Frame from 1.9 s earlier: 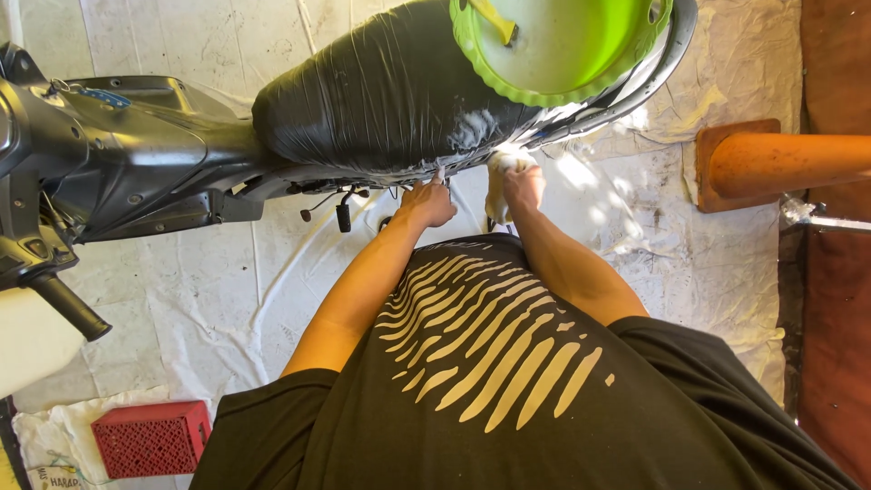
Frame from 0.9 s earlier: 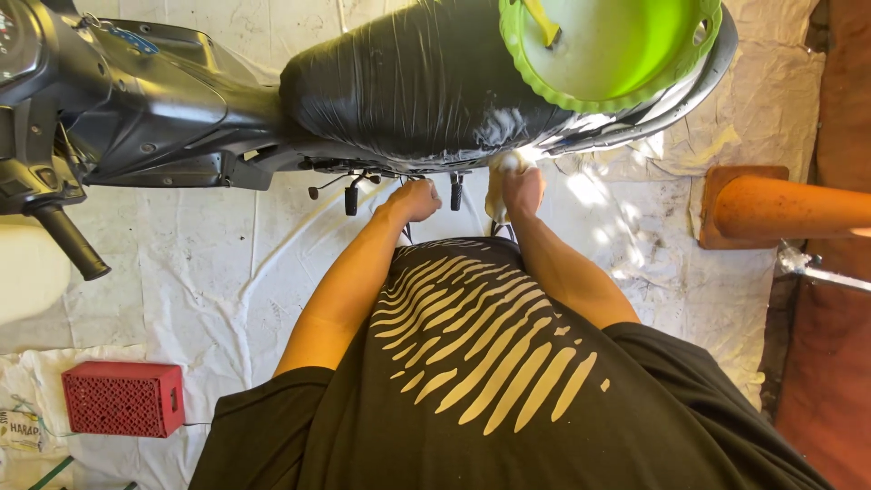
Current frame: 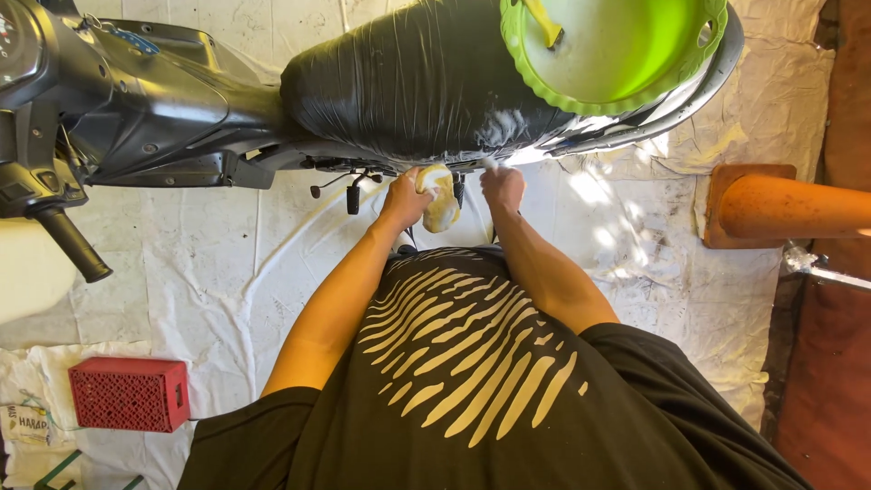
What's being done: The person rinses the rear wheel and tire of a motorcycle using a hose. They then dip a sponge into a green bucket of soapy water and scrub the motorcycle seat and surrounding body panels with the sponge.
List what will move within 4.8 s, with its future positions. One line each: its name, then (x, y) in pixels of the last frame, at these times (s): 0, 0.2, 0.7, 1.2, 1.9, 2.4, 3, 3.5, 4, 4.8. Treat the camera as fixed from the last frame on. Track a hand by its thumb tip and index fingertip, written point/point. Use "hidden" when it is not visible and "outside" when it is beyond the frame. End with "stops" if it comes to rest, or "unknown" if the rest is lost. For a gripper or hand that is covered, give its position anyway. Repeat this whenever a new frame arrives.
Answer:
soapy yellow sponge: (437, 196) (435, 196) (440, 198) (438, 205) (512, 184) (441, 202) (499, 190) (410, 206) (488, 200) (537, 197)
left hand: (434, 194)/(428, 176) (433, 194)/(427, 177) (436, 195)/(430, 177) (436, 201)/(432, 181) (440, 201)/(441, 187) (417, 216)/(417, 201) (414, 227)/(417, 214) (380, 245)/(380, 234) (402, 232)/(404, 222) (478, 207)/(480, 201)
right hand: (493, 171)/(484, 181) (517, 159)/(505, 168) (512, 170)/(498, 182) (508, 179)/(497, 192) (521, 169)/(528, 167) (438, 189)/(459, 184) (513, 173)/(517, 187) (423, 189)/(428, 204) (503, 185)/(501, 198) (552, 182)/(561, 181)

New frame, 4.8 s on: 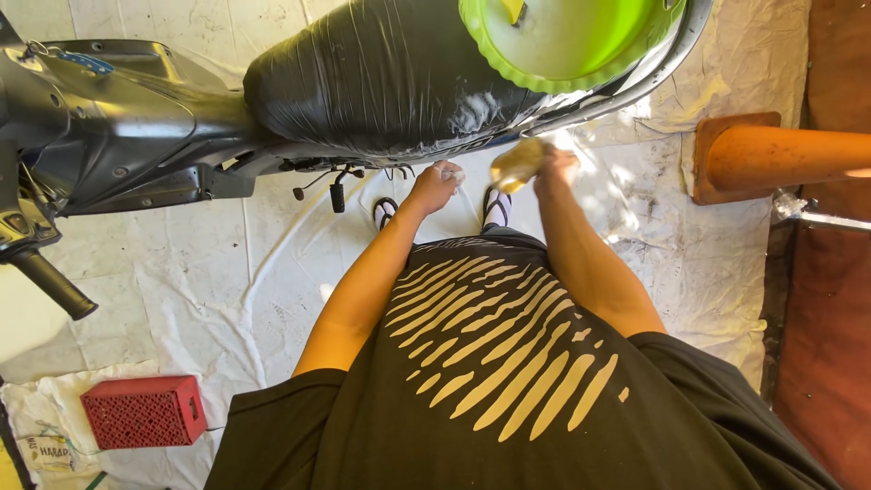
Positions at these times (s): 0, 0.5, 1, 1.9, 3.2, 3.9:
soapy yellow sponge: (519, 163) (465, 165) (401, 185) (438, 169) (474, 165) (435, 178)
left hand: (460, 178)/(461, 172) (467, 186)/(462, 173) (401, 186)/(391, 182) (430, 161)/(422, 153) (371, 211)/(368, 198) (376, 209)/(373, 192)
right hand: (533, 146)/(541, 144) (470, 156)/(472, 156) (485, 153)/(476, 142) (493, 152)/(489, 145) (476, 149)/(479, 156) (439, 155)/(450, 165)

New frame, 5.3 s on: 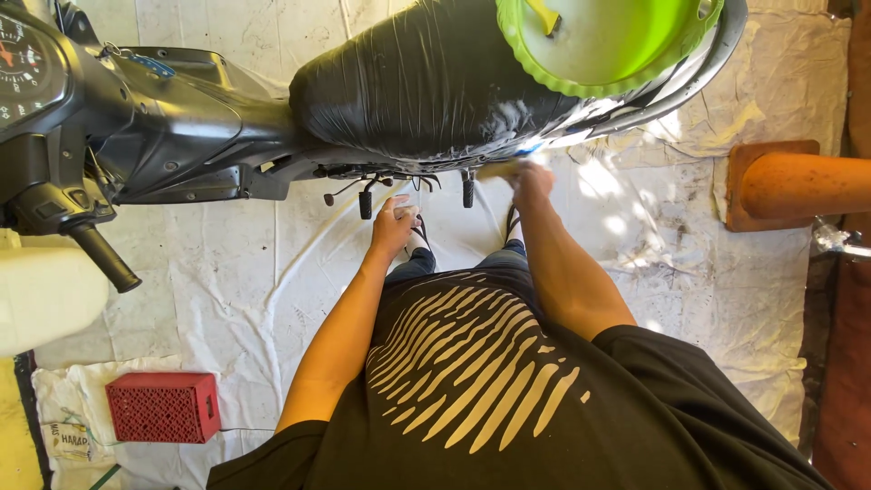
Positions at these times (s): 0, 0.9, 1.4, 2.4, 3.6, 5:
soapy yellow sponge: (506, 170) (504, 157) (536, 161) (588, 140) (540, 159) (473, 184)
left hand: (417, 211)/(413, 196) (409, 215)/(406, 198) (410, 211)/(405, 196) (551, 184)/(549, 148) (515, 173)/(514, 168) (448, 207)/(437, 189)
right hand: (511, 183)/(519, 175) (517, 144)/(519, 161) (568, 154)/(562, 152) (597, 127)/(621, 132) (551, 169)/(559, 147) (489, 170)/(492, 159)

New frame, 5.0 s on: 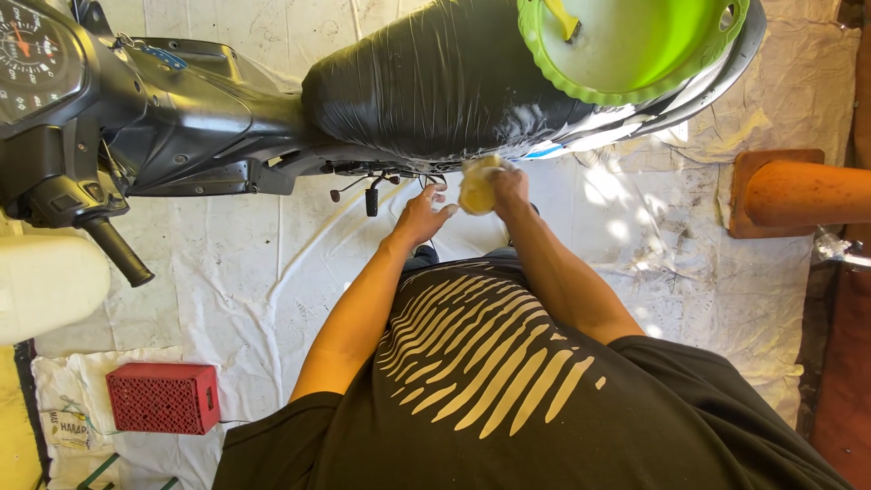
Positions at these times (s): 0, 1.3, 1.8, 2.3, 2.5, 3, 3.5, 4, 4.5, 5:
soapy yellow sponge: (479, 185) (501, 183) (565, 160) (499, 189) (531, 169) (519, 164) (609, 128) (582, 144) (575, 143) (551, 147)
left hand: (454, 208)/(443, 189) (444, 206)/(436, 187) (438, 210)/(432, 192) (440, 208)/(433, 190) (432, 212)/(425, 195) (440, 208)/(433, 190) (450, 204)/(446, 185) (537, 174)/(525, 146) (549, 177)/(545, 146) (539, 178)/(538, 147)
right hand: (495, 171)/(499, 161) (512, 155)/(515, 156) (574, 139)/(591, 148) (519, 175)/(532, 179) (551, 158)/(562, 164) (547, 157)/(547, 157) (619, 112)/(652, 115) (604, 129)/(619, 128) (584, 165)/(592, 157) (568, 155)/(575, 160)

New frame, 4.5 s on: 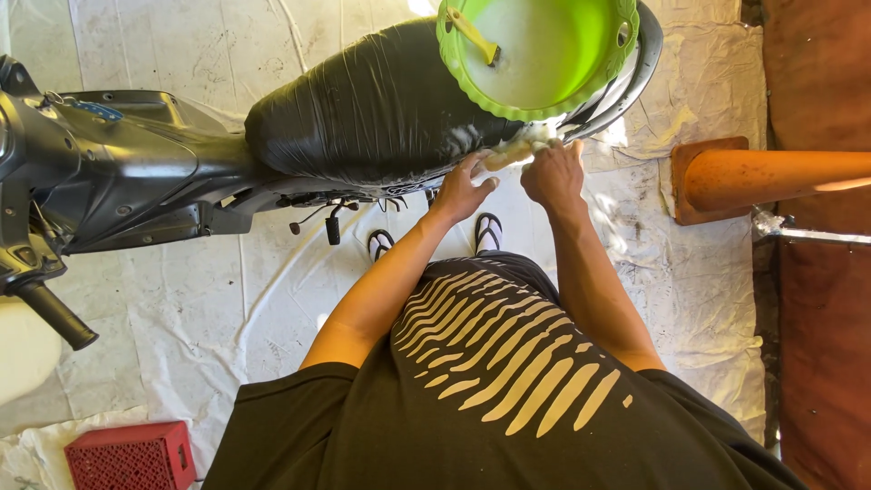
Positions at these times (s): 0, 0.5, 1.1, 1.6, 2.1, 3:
soapy yellow sponge: (517, 150) (496, 155) (454, 175) (447, 185) (471, 172) (464, 185)
left hand: (497, 185)/(490, 156) (487, 186)/(483, 157) (458, 195)/(458, 172) (422, 219)/(422, 196) (414, 222)/(411, 202) (412, 224)/(410, 205)
right hand: (529, 169)/(536, 160) (515, 161)/(523, 165) (457, 195)/(473, 191) (462, 172)/(475, 180) (481, 159)/(489, 166) (464, 166)/(482, 165)

